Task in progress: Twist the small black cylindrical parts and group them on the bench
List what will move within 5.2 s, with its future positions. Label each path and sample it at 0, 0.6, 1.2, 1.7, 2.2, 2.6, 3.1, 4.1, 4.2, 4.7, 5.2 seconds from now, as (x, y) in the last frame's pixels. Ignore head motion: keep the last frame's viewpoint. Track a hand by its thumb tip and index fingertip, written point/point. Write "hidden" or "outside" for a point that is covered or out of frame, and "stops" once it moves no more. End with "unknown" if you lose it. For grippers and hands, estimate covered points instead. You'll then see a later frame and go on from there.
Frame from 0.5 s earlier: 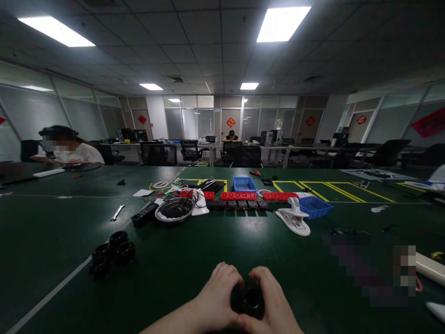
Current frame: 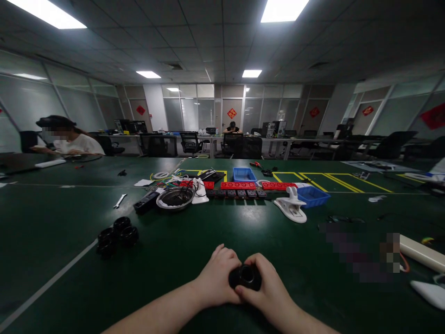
small black cylindrical part: (245, 276) (249, 280) (247, 266) (246, 272) (247, 265) (243, 265) (241, 270) (242, 266) (242, 266) (243, 273) (244, 274)
left hand: (246, 299)/(242, 277) (242, 298)/(250, 282) (244, 280)/(242, 267) (243, 295)/(245, 272) (243, 303)/(242, 249) (242, 276)/(237, 263) (242, 292)/(241, 269) (240, 282)/(240, 267) (240, 284)/(240, 268) (237, 301)/(246, 260) (245, 294)/(249, 267)
right hand: (242, 288)/(246, 270) (251, 301)/(240, 270) (243, 274)/(248, 261) (249, 292)/(238, 264) (247, 277)/(245, 254) (241, 273)/(245, 259) (245, 286)/(237, 261) (243, 275)/(244, 261) (243, 276)/(242, 260) (252, 289)/(242, 252) (245, 296)/(242, 275)

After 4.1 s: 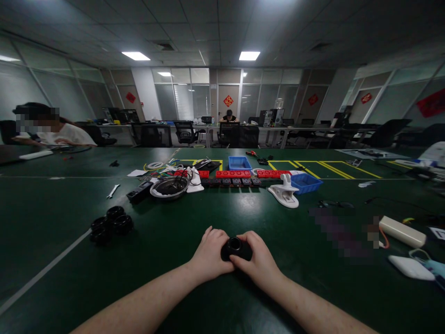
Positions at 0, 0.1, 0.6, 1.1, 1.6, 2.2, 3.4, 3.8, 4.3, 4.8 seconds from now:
left hand: (233, 262)/(233, 249) (232, 264)/(233, 250) (229, 278)/(239, 243) (236, 272)/(241, 248) (238, 254)/(234, 240) (233, 262)/(238, 241) (237, 256)/(237, 238) (235, 262)/(241, 242) (238, 260)/(238, 243) (238, 257)/(239, 241)
right hand: (235, 256)/(237, 244) (236, 257)/(235, 242) (243, 268)/(235, 236) (238, 274)/(235, 256) (233, 255)/(242, 252) (238, 265)/(233, 246) (233, 268)/(232, 239) (241, 270)/(235, 251) (233, 271)/(240, 251) (353, 207)/(347, 198)

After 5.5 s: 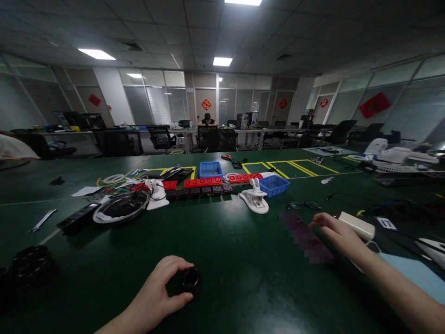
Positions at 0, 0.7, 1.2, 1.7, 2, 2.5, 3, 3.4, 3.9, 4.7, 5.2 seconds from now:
right hand: (321, 227)/(313, 222) (307, 219)/(297, 211) (323, 239)/(312, 230) (297, 227)/(292, 217) (208, 320)/(201, 270) (191, 310)/(198, 281) (185, 322)/(192, 274) (198, 308)/(195, 282) (195, 307)/(199, 278) (199, 300)/(191, 275) (198, 308)/(193, 284)

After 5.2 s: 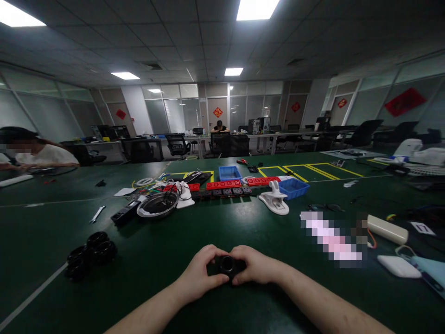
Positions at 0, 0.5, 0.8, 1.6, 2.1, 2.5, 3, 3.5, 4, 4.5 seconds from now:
right hand: (234, 288)/(227, 270) (225, 286)/(233, 264) (225, 281)/(230, 262) (233, 288)/(227, 266) (225, 285)/(234, 265) (230, 294)/(225, 265) (232, 292)/(229, 270) (227, 296)/(233, 268) (232, 296)/(225, 270) (234, 291)/(227, 272)

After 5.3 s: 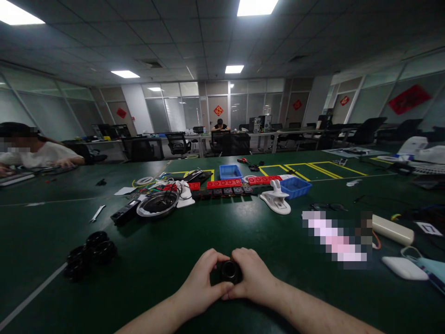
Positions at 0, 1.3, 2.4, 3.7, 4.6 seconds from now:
right hand: (224, 302)/(233, 270) (228, 284)/(235, 270) (231, 288)/(228, 272) (233, 293)/(230, 276) (229, 296)/(224, 272)

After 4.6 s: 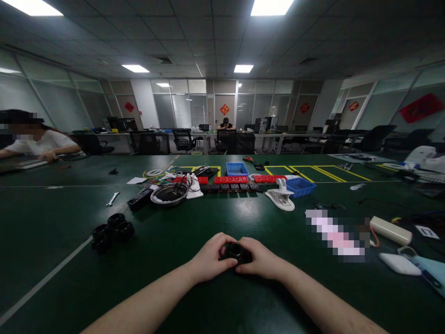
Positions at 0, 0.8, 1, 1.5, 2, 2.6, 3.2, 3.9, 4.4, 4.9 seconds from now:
right hand: (238, 273)/(234, 254) (236, 273)/(242, 255) (233, 265)/(242, 253) (241, 270)/(236, 254) (242, 270)/(238, 255) (233, 266)/(239, 249) (242, 272)/(237, 255) (237, 271)/(239, 254) (234, 270)/(236, 250) (243, 272)/(237, 256)

